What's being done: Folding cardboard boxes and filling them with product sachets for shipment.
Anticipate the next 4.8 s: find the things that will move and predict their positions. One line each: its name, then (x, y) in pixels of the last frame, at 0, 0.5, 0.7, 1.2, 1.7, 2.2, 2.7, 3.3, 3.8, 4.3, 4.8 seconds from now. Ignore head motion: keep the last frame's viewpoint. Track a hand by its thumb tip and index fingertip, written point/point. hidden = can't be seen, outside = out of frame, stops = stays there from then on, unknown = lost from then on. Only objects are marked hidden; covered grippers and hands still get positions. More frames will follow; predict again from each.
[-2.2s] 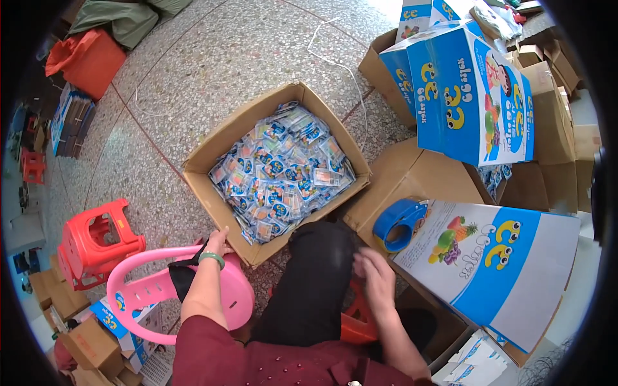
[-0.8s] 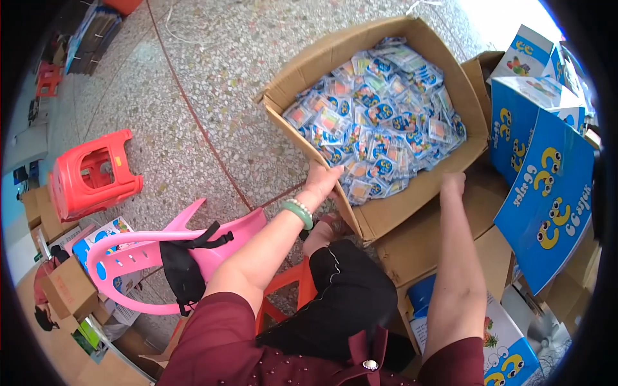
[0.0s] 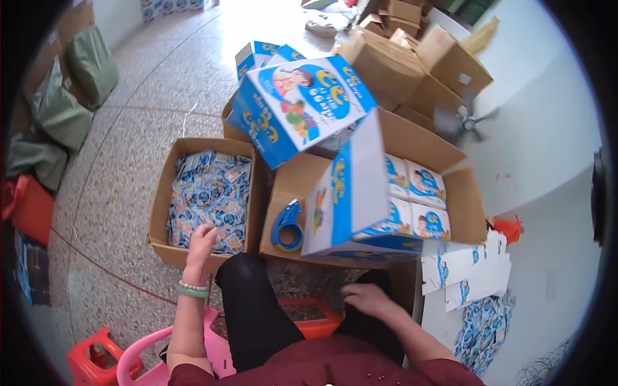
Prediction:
blue printed carton filled with small boxes: (386, 198) (386, 198) (379, 190) (380, 193) (375, 196) (369, 198) (377, 196) (377, 207) (381, 205) (377, 211) (382, 206)
left hand: (215, 230)/(216, 227) (401, 207)/(378, 181) (395, 183)/(380, 180) (385, 151)/(372, 146) (373, 187)/(368, 157) (358, 162)/(349, 128) (366, 158)/(359, 136) (361, 196)/(348, 181) (357, 211)/(353, 190) (354, 211)/(354, 188) (375, 204)/(372, 178)
right hand: (346, 300)/(343, 293) (470, 208)/(463, 198) (457, 202)/(451, 196) (463, 211)/(456, 198) (451, 196)/(447, 189) (428, 197)/(435, 181) (446, 241)/(437, 234) (462, 180)/(455, 175) (474, 165)/(469, 163) (432, 195)/(426, 194) (460, 185)/(464, 173)

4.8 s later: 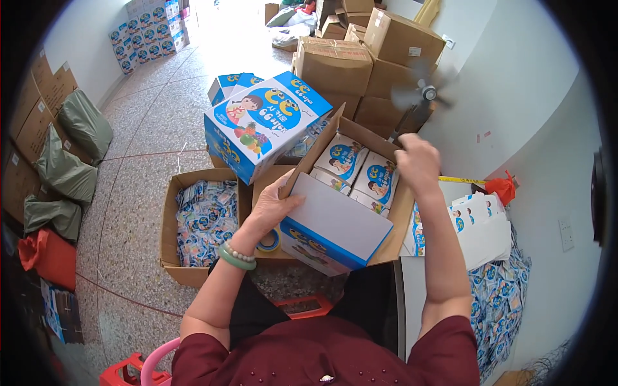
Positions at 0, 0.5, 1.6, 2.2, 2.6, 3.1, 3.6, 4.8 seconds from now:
blue printed carton filled with small boxes: (343, 198) (362, 197) (351, 213) (335, 230) (290, 240) (112, 261) (108, 280) (128, 252)
empty blue printed carton: (263, 124) (263, 124) (263, 124) (263, 124) (263, 124) (263, 124) (263, 124) (273, 138)
left hand: (305, 196)/(303, 174) (315, 202)/(298, 189) (362, 219)/(316, 245) (295, 296)/(294, 294) (218, 282)/(229, 289) (124, 335)/(127, 329) (121, 324)/(121, 323) (179, 244)/(179, 242)
right hand: (403, 158)/(405, 145) (417, 161)/(419, 158) (401, 167)/(401, 168) (426, 195)/(417, 194) (419, 171)/(411, 166) (132, 165)/(139, 158) (109, 226)/(113, 226) (291, 138)/(309, 144)

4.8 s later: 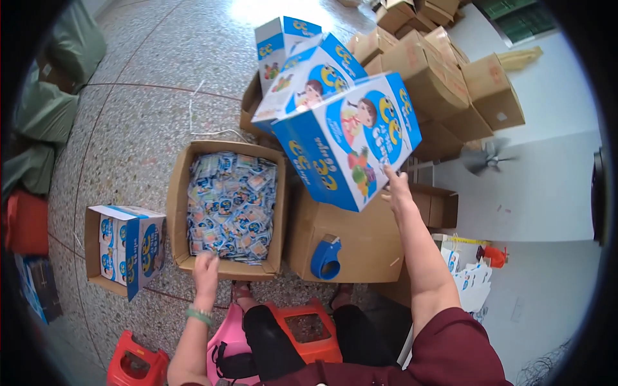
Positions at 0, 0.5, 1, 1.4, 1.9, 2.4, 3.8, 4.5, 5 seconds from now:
empty blue printed carton: (352, 140) (356, 137) (384, 138) (367, 186) (452, 240) (427, 251) (427, 232) (413, 219) (413, 219)
left hand: (218, 256)/(215, 252) (327, 110)/(298, 90) (335, 191)/(327, 174) (339, 203)/(344, 196) (455, 289)/(477, 272) (438, 300)/(457, 297) (444, 258)/(431, 242) (300, 248)/(299, 241) (412, 292)/(423, 288)
right hand: (389, 167)/(395, 172) (365, 184)/(359, 176) (384, 213)/(391, 191) (373, 281)/(385, 268) (461, 289)/(478, 285) (442, 289)/(452, 273) (440, 273)/(443, 261) (422, 344)/(422, 340) (403, 355)/(410, 352)

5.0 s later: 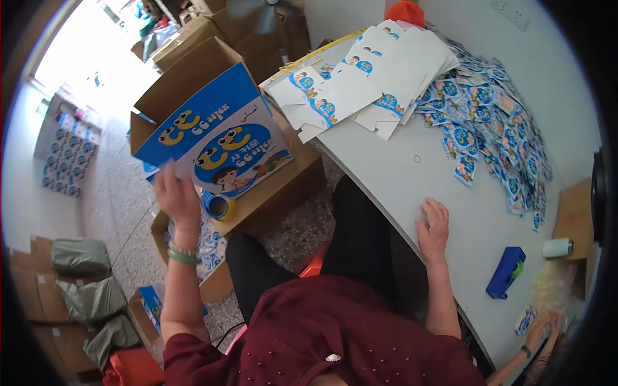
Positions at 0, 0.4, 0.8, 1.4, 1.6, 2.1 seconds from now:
red plastic stool: (314, 262) (314, 262) hidden hidden hidden (347, 268)
left hand: (185, 173)/(175, 164) (171, 127)/(163, 130) (172, 125)/(159, 131) (317, 199)/(324, 201) (344, 197)/(347, 200) (288, 174)/(290, 173)
right hand: (420, 222)/(424, 207) (415, 221)/(418, 207) (416, 218)/(419, 206) (420, 226)/(423, 217) (382, 239)/(380, 233) (322, 269)/(319, 276)

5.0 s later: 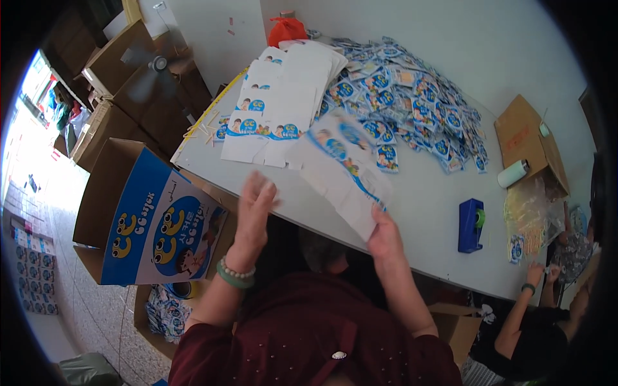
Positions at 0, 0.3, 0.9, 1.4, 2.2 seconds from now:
small white printed folding box: (343, 174) (339, 174) (337, 216) (324, 243) (298, 189)
left hand: (276, 191)/(269, 173) (291, 180)/(291, 164) (293, 198)/(305, 162) (301, 209)/(293, 202) (287, 202)/(279, 183)
right hand: (370, 207)/(362, 197) (329, 238)/(319, 231) (366, 195)/(361, 169) (362, 215)/(356, 197) (350, 221)/(354, 208)

